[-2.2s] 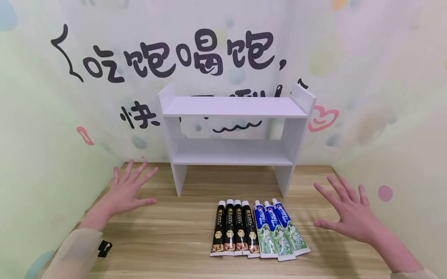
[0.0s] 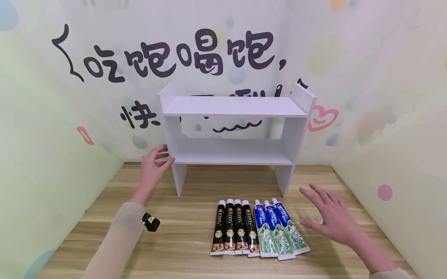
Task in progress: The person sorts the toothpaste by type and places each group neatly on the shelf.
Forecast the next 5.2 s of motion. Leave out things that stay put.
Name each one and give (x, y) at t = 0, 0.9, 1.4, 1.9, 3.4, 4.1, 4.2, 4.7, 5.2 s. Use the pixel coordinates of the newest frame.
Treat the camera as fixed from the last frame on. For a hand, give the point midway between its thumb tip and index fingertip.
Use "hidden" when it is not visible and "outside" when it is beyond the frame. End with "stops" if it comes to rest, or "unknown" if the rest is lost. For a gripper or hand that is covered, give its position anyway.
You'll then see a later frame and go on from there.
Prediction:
blue and green toothpaste tube: (291, 228) (291, 228) (291, 228) (291, 228) (292, 228) (291, 214) (288, 212) (279, 199) (271, 188)
right hand: (299, 205) (291, 210) (287, 215) (286, 218) (285, 217) (288, 207) (287, 206) (280, 196) (272, 186)

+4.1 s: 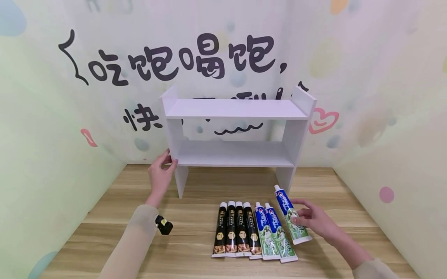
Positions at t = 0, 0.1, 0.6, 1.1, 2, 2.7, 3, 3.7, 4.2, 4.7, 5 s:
blue and green toothpaste tube: (292, 215) (290, 214) (280, 201) (272, 190) (258, 137) (244, 84) (233, 73) (206, 77) (196, 86) (191, 90) (189, 95)
right hand: (289, 209) (288, 208) (281, 198) (273, 187) (259, 139) (245, 88) (235, 77) (207, 79) (199, 86) (195, 88) (192, 90)

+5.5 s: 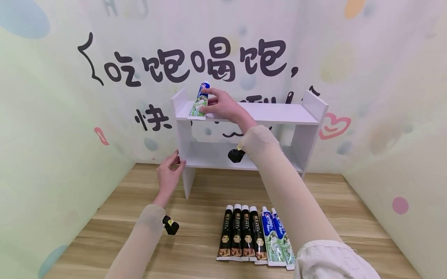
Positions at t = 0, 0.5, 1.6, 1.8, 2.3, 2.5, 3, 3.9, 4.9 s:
blue and green toothpaste tube: (200, 102) (197, 103) (191, 106) stops
right hand: (200, 100) (197, 102) (194, 110) (193, 111) (192, 111) (192, 111) (196, 109) (239, 154) (273, 195)

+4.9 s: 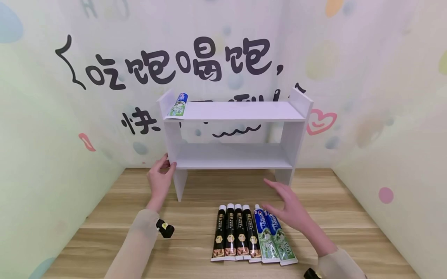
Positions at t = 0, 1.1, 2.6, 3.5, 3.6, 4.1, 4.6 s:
blue and green toothpaste tube: (279, 236) (279, 236) (279, 234) (277, 224) (277, 221) (273, 205) (272, 190)
right hand: (263, 193) (275, 212) (271, 225) (276, 219) (276, 216) (275, 201) (274, 187)

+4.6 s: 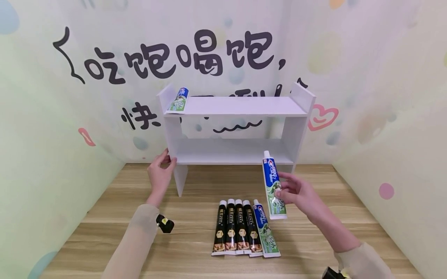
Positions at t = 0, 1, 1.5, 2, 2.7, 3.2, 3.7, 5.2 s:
blue and green toothpaste tube: (274, 186) (270, 142) (264, 111) (255, 84) (240, 79) (232, 85) (233, 89) (231, 100)
right hand: (275, 183) (273, 139) (268, 109) (258, 83) (243, 78) (234, 82) (232, 83) (233, 100)

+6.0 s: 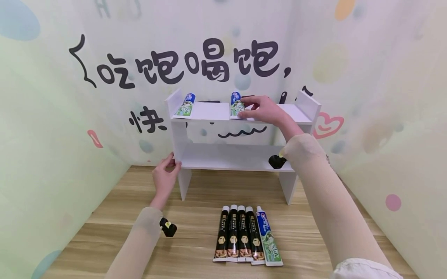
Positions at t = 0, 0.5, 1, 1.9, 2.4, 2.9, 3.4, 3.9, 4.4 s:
right hand: (238, 108) (240, 109) (240, 109) (251, 113) (258, 142) (257, 177) (263, 204) (263, 218) (264, 220)

